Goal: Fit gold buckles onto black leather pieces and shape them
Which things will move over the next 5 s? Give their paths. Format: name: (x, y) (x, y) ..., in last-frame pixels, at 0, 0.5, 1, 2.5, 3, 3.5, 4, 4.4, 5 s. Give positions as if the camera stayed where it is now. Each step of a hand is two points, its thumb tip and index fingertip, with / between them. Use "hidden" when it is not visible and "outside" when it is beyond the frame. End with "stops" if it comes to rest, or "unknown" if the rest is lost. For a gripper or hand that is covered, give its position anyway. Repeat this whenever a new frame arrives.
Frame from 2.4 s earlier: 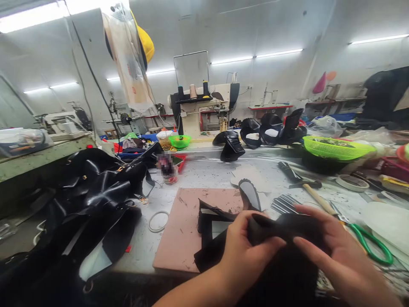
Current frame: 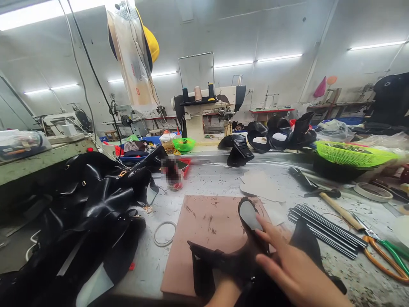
black leather boot upper: (252, 269) (241, 265) (240, 243) (266, 245) (268, 246) (272, 246) (260, 250) (262, 252) (264, 270)
right hand: (263, 245)/(248, 220) (267, 239)/(251, 220) (259, 234)/(256, 223) unknown

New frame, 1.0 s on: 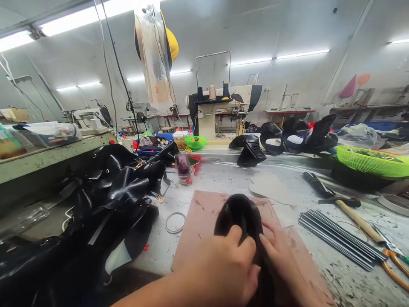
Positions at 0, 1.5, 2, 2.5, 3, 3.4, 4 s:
black leather boot upper: (246, 235) (272, 234) (274, 236) (278, 236) (267, 238) (268, 240) (269, 253)
left hand: (253, 270)/(251, 250) (288, 300)/(270, 306) (274, 286)/(276, 285) (278, 282)/(278, 283) (262, 245)/(269, 251) (266, 253)/(258, 251) (260, 242)/(263, 253)

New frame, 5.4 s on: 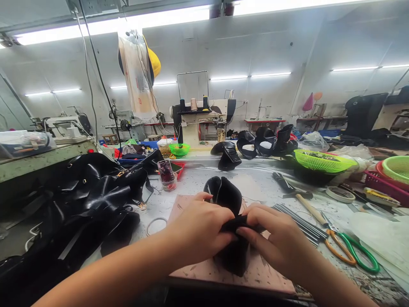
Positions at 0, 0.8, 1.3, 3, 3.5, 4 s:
black leather boot upper: (230, 226) (226, 235) (231, 232) (271, 248) (279, 259) (283, 269)
left hand: (229, 236)/(226, 234) (223, 233)/(216, 233) (233, 229)/(231, 231) (267, 239)/(267, 222) (269, 251)/(267, 237) (263, 260)/(254, 245)
right hand: (244, 224)/(253, 236) (244, 251)/(229, 247) (251, 238)/(248, 220) (300, 253)/(312, 255) (314, 255)/(301, 262) (317, 265)/(309, 268)

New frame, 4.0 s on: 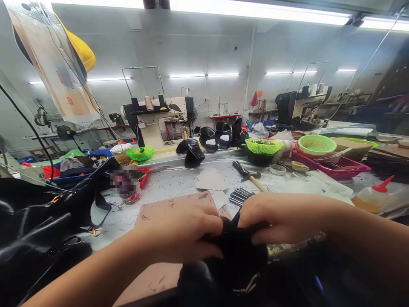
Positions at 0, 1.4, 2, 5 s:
black leather boot upper: (230, 260) (207, 268) (214, 254) (220, 214)
left hand: (215, 258)/(205, 247) (214, 236)/(202, 235) (214, 222)/(196, 220) (172, 248)/(178, 244)
right hand: (255, 245)/(249, 251) (234, 239)/(233, 244) (230, 230)/(228, 234) unknown

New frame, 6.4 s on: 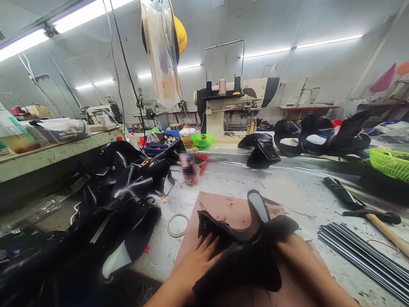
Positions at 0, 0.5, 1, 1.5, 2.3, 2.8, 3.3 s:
black leather boot upper: (246, 252) (251, 254) (257, 256) (256, 256) (249, 249) (253, 246) (254, 249)
left hand: (218, 272)/(228, 252) (221, 301)/(235, 289) (220, 270)/(223, 261) (214, 266)/(221, 258) (212, 252)/(220, 252) (211, 244)/(218, 246) (211, 243)/(219, 245)
right hand: (273, 235)/(270, 236) (283, 239)/(285, 252) unknown

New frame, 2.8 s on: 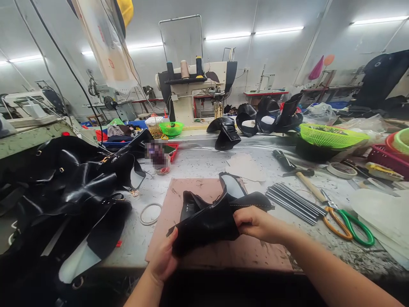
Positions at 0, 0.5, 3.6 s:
black leather boot upper: (214, 217) (215, 219) (214, 194)
left hand: (179, 226)/(187, 226) (180, 225)/(187, 225) (233, 203)/(234, 192)
right hand: (240, 230)/(240, 239) (236, 245)/(244, 245) (230, 212)/(234, 211)

